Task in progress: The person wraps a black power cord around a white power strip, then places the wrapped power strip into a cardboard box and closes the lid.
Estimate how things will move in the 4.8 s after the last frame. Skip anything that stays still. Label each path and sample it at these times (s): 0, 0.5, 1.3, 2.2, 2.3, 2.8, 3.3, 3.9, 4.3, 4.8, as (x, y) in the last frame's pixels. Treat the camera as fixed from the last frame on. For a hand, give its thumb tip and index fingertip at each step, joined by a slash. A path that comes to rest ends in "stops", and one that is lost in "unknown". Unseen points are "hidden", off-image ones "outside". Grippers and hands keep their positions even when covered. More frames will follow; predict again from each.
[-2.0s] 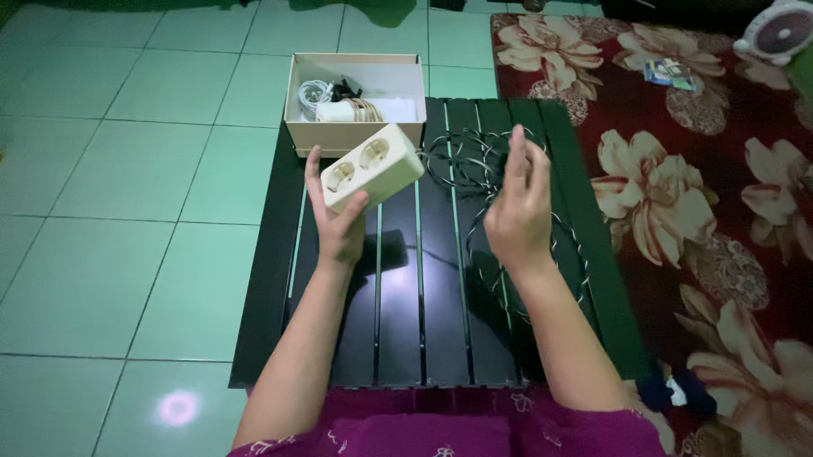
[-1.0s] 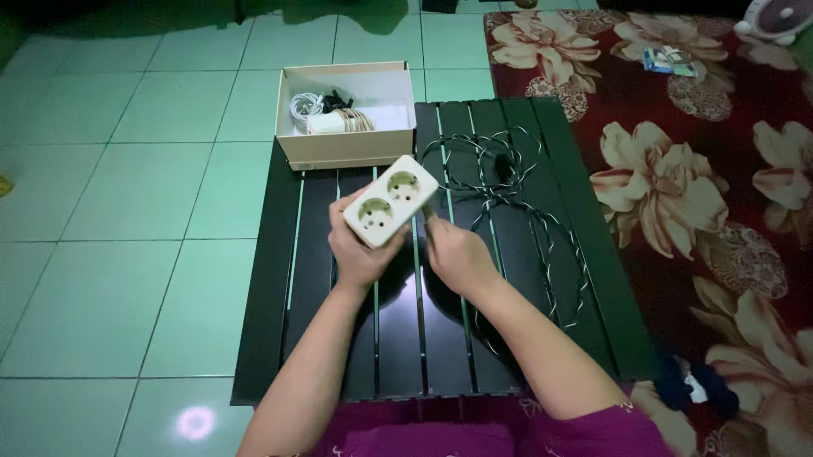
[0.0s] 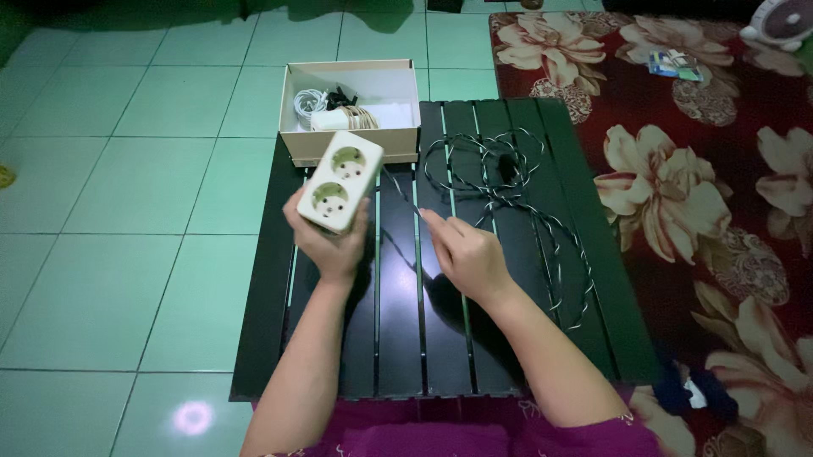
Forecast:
white power strip: (340, 182) (336, 182) (393, 199) (424, 232) (424, 238) (422, 254) (394, 220) (331, 179) (353, 184) (346, 181)
left hand: (367, 202)/(308, 184) (364, 199)/(303, 182) (406, 223)/(367, 183) (421, 261)/(408, 211) (420, 270)/(410, 216) (403, 281)/(412, 222) (374, 246)/(382, 193) (335, 191)/(305, 178) (368, 203)/(327, 179) (345, 194)/(321, 178)
right hand: (435, 231)/(423, 210) (425, 231)/(423, 217) (422, 251)/(420, 244) (477, 221)/(470, 215) (477, 222)/(471, 214) (471, 231)/(459, 225) (452, 220)/(435, 205) (430, 242)/(433, 236) (448, 233)/(451, 232) (483, 207)/(481, 194)

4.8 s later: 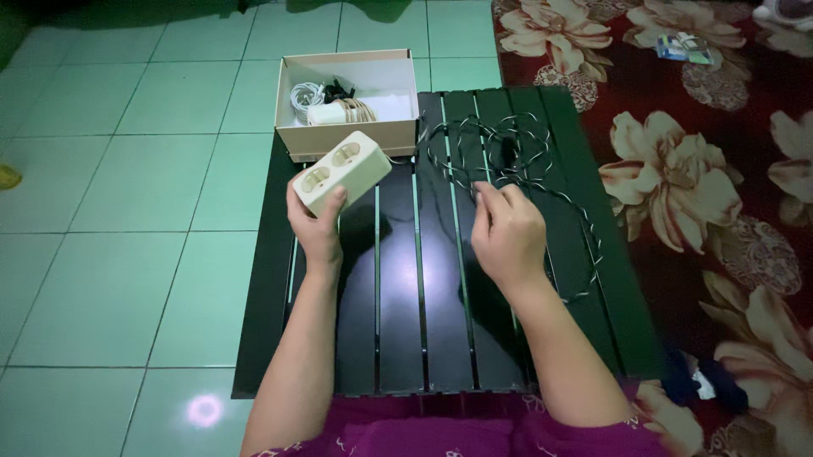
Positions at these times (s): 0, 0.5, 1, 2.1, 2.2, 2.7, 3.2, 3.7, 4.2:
white power strip: (342, 174) (387, 214) (420, 266) (339, 184) (348, 186) (407, 203) (406, 214) (411, 232) (412, 246)
black twisted power cord: (511, 178) (534, 181) (517, 186) stops
left hand: (341, 188)/(317, 171) (368, 233)/(375, 189) (391, 260)/(416, 233) (339, 210)/(308, 186) (353, 212)/(317, 184) (412, 229)/(380, 191) (409, 238)/(386, 196) (403, 251)/(398, 207) (397, 266)/(403, 217)
right hand: (481, 199)/(478, 185) (469, 202)/(493, 172) (481, 226)/(471, 215) (440, 226)/(424, 191) (427, 230)/(416, 195) (429, 237)/(430, 221) (425, 237)/(431, 226) (461, 235)/(435, 224) (447, 247)/(446, 238)

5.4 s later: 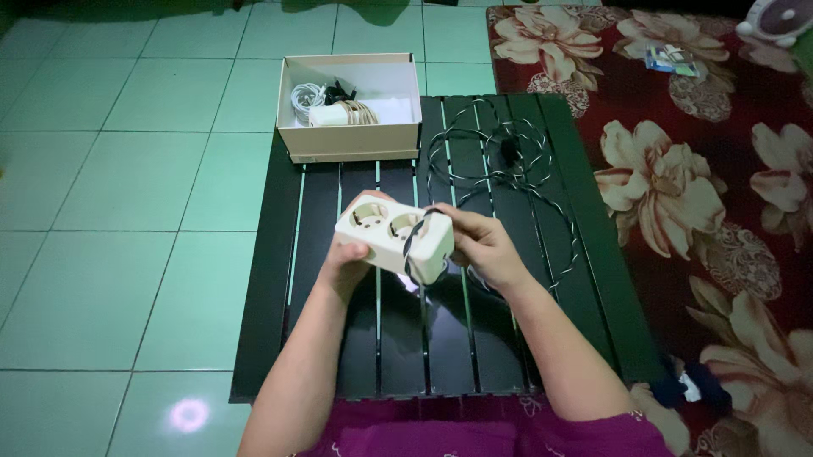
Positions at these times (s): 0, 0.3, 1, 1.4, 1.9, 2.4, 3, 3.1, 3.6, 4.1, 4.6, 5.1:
white power strip: (394, 236) (392, 223) (391, 209) (378, 199) (369, 187) (367, 185) (370, 184) (372, 185) (397, 199) (416, 240) (423, 266) (397, 240)
left hand: (367, 249)/(388, 203) (368, 238)/(382, 194) (371, 227)/(376, 187) (358, 220)/(357, 181) (360, 205)/(343, 179) (366, 202)/(341, 179) (375, 201)/(345, 177) (380, 201)/(345, 175) (401, 222)/(372, 180) (411, 264)/(407, 215) (398, 289)/(419, 233) (371, 266)/(385, 202)
right hand: (446, 233)/(432, 212) (447, 228)/(435, 198) (441, 225)/(428, 196) (427, 230)/(414, 228) (427, 233)/(424, 216) (427, 233)/(426, 227) (430, 233)/(438, 233) (431, 233)/(438, 232) (451, 228)/(461, 222) (456, 243)/(453, 236) (464, 246)/(456, 236) (447, 226)/(433, 211)

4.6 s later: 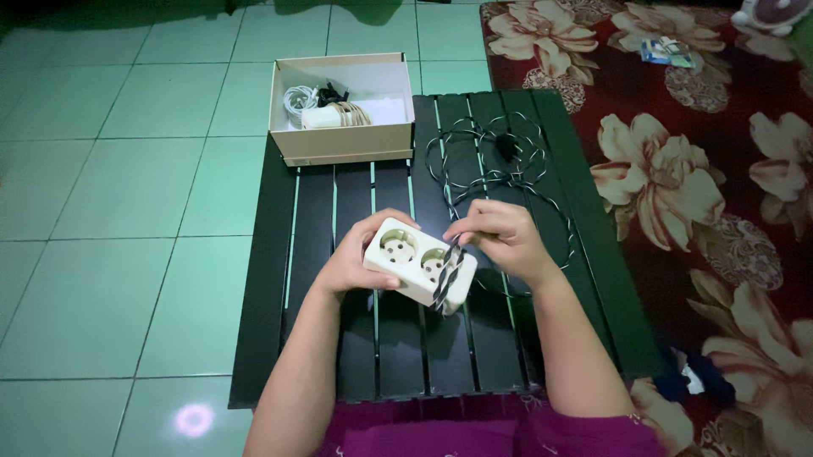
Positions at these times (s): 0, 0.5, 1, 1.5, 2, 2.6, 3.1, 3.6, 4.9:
white power strip: (419, 264) (392, 239) (353, 176) (355, 178) (381, 189) (412, 228) (422, 256) (412, 264) (337, 174)
black twisted power cord: (500, 182) (498, 181) (499, 181) (500, 181) (500, 181) (501, 182) (499, 186) (500, 187) (491, 199)
left hand: (394, 287)/(414, 231) (366, 266)/(379, 201) (342, 198)/(327, 168) (348, 198)/(329, 171) (394, 212)/(355, 172) (410, 252)/(398, 203) (406, 280)/(416, 224) (383, 285)/(409, 228) (347, 189)/(309, 170)
right hand: (460, 243)/(451, 233) (442, 224)/(428, 209) (428, 227)/(422, 217) (419, 238)/(415, 222) (434, 227)/(438, 220) (449, 236)/(432, 224) (459, 244)/(449, 236) (456, 243)/(446, 241) (439, 228)/(446, 225)

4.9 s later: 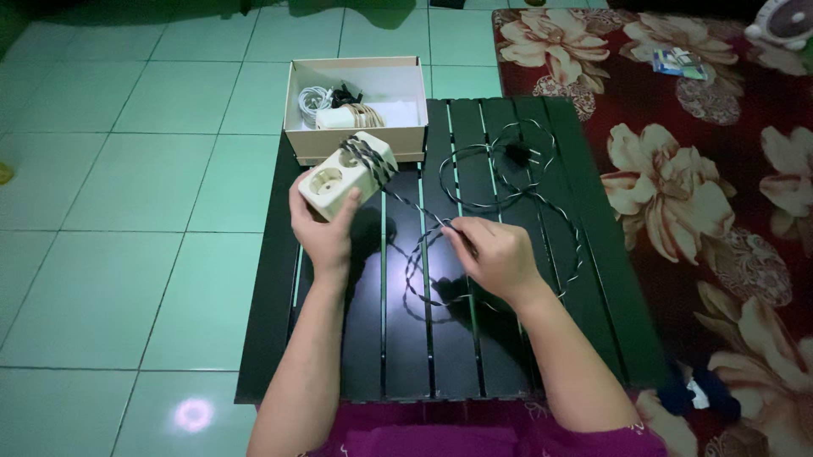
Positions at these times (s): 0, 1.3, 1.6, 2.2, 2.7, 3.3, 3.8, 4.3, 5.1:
white power strip: (347, 175) (419, 266) (381, 198) (347, 179) (302, 173) (400, 209) (426, 254) (403, 252) (371, 184)
black twisted power cord: (500, 203) (511, 195) (513, 197) (513, 195) (512, 195) (513, 189) (529, 180) (527, 180) (522, 186)
left hand: (356, 190)/(319, 170) (393, 289)/(413, 227) (358, 220)/(361, 179) (331, 205)/(329, 179) (288, 195)/(287, 181) (408, 232)/(382, 188) (412, 285)/(417, 226) (377, 274)/(396, 213) (378, 197)/(348, 168)
right hand: (448, 231)/(454, 228) (462, 234)/(454, 232) (443, 227)/(433, 214) (456, 232)/(454, 222) (442, 237)/(437, 220) (468, 229)/(462, 224) (468, 235)/(454, 226) (448, 236)/(433, 223) (417, 260)/(415, 240)

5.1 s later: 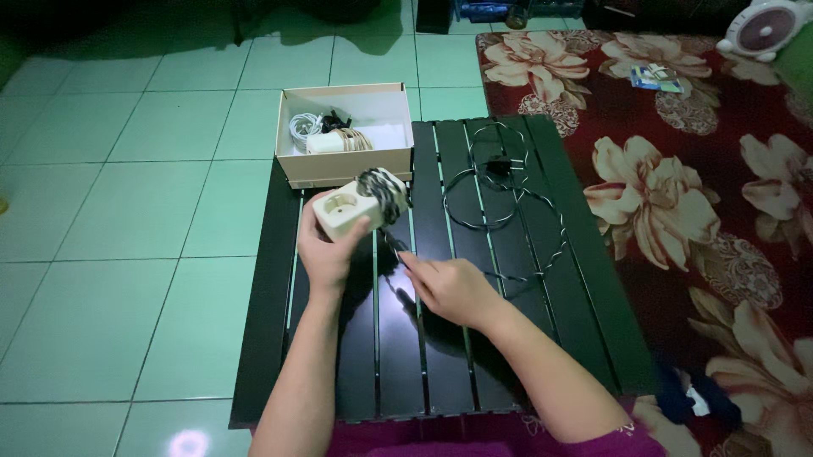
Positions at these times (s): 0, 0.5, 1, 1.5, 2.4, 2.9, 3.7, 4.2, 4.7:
white power strip: (360, 206) (411, 246) (424, 292) (397, 294) (331, 200) (377, 212) (422, 273) (407, 286) (372, 254)
black twisted power cord: (506, 203) (506, 200) (502, 198) (496, 198) (482, 210) (460, 196) (463, 201) (422, 291) (375, 255)
left hand: (367, 218)/(337, 191) (415, 272)/(401, 224) (404, 317)/(421, 260) (368, 311)/(399, 256) (306, 218)/(316, 198) (387, 229)/(357, 196) (416, 299)/(420, 250) (378, 307)/(404, 250) (345, 273)/(362, 216)
right hand: (407, 278)/(404, 258) (440, 260)/(433, 252) (442, 266)/(432, 261) (437, 271)/(432, 277) (416, 266)/(409, 245) (425, 262)/(427, 254) (444, 259)/(435, 250) (442, 258)/(433, 252) (430, 249)/(418, 245)

